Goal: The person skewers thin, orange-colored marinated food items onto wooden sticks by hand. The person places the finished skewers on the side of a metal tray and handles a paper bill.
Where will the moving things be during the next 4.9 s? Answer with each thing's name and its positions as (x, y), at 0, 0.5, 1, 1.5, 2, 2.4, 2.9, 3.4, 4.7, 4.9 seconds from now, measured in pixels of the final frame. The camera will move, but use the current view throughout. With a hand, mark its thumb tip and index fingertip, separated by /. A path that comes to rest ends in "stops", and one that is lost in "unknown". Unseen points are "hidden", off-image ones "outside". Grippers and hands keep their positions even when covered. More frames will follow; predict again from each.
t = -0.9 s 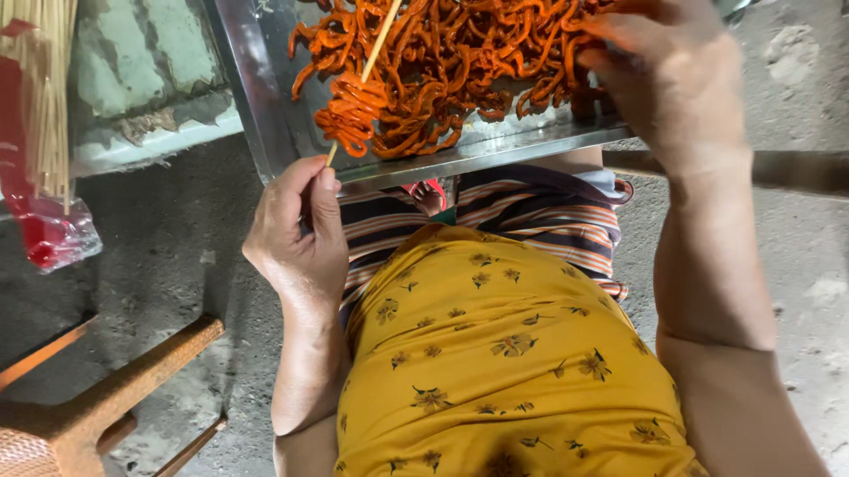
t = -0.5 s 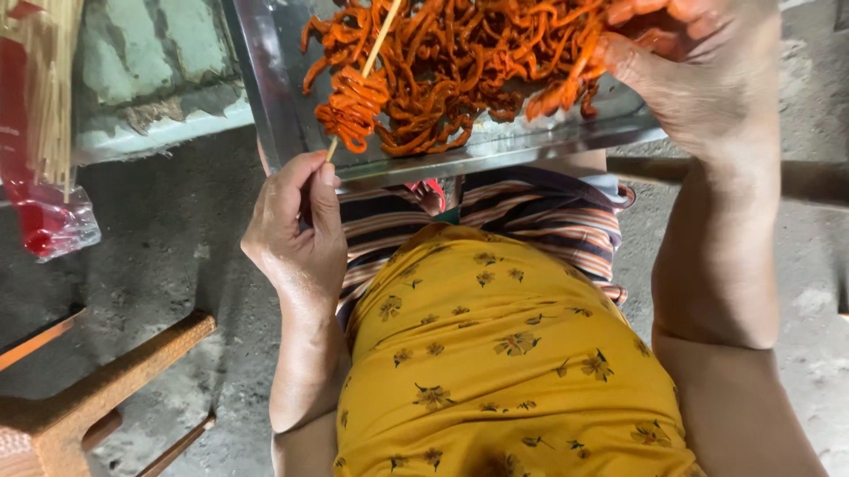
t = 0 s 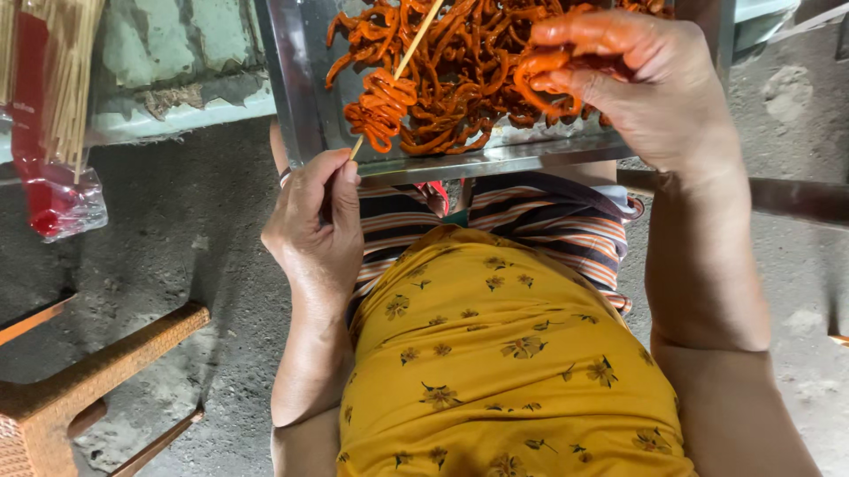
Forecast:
wooden skewer with coiled orange food: (397, 77) (401, 77) (446, 82) (480, 104) (479, 106) (478, 106) (472, 108) (467, 110) (476, 108) (477, 108)
orange marinated food strand: (541, 74) (558, 72) (575, 56) (559, 58) (557, 52) (558, 50) (553, 62) (541, 68) (555, 57) (555, 57)
left hand: (353, 163)/(345, 157) (356, 162)/(347, 156) (378, 169)/(368, 158) (404, 179)/(395, 165) (404, 185)/(392, 169) (396, 188)/(392, 167) (387, 189)/(379, 169) (385, 187)/(381, 168) (395, 183)/(389, 171) (395, 185)/(389, 171)
right hand: (556, 76)/(545, 32) (570, 72)/(565, 40) (628, 50)/(618, 29) (591, 29)/(583, 16) (593, 22)/(577, 13) (592, 23)/(585, 15) (582, 42)/(584, 31) (567, 47)/(569, 40) (591, 43)/(579, 23) (585, 42)/(583, 34)

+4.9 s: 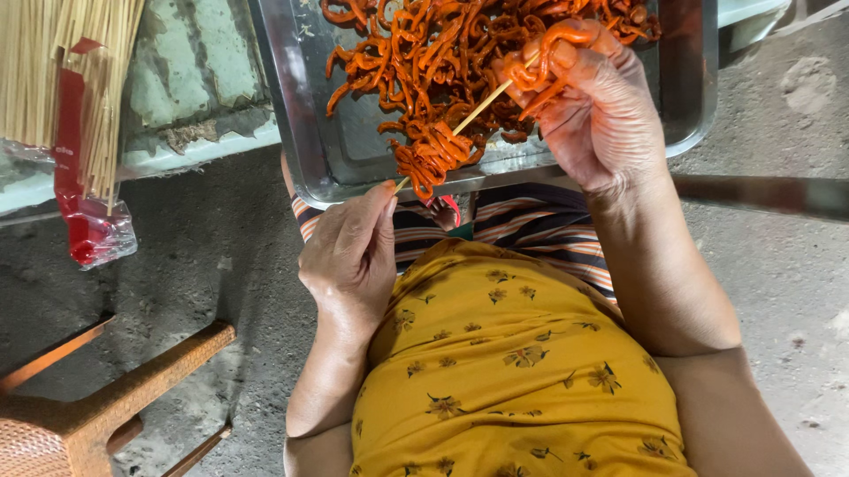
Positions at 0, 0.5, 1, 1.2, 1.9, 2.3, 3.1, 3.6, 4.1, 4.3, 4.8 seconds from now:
wooden skewer with coiled orange food: (466, 122) (454, 126) (449, 125) (452, 126) (456, 135) (460, 140) (463, 121) (460, 122) (460, 126) (464, 130) (468, 144)
orange marinated food strand: (540, 69) (522, 75) (523, 77) (524, 81) (520, 90) (517, 107) (502, 79) (502, 79) (499, 83) (510, 85) (513, 105)
right hand: (568, 53)/(565, 45) (549, 69)/(559, 44) (563, 55)/(557, 52) (564, 54)/(553, 44) (556, 69)/(564, 57) (534, 98)/(546, 71) (561, 67)/(554, 49) (554, 73)/(555, 53) (540, 85)/(555, 66) (558, 77)/(561, 71) (586, 58)/(578, 33)

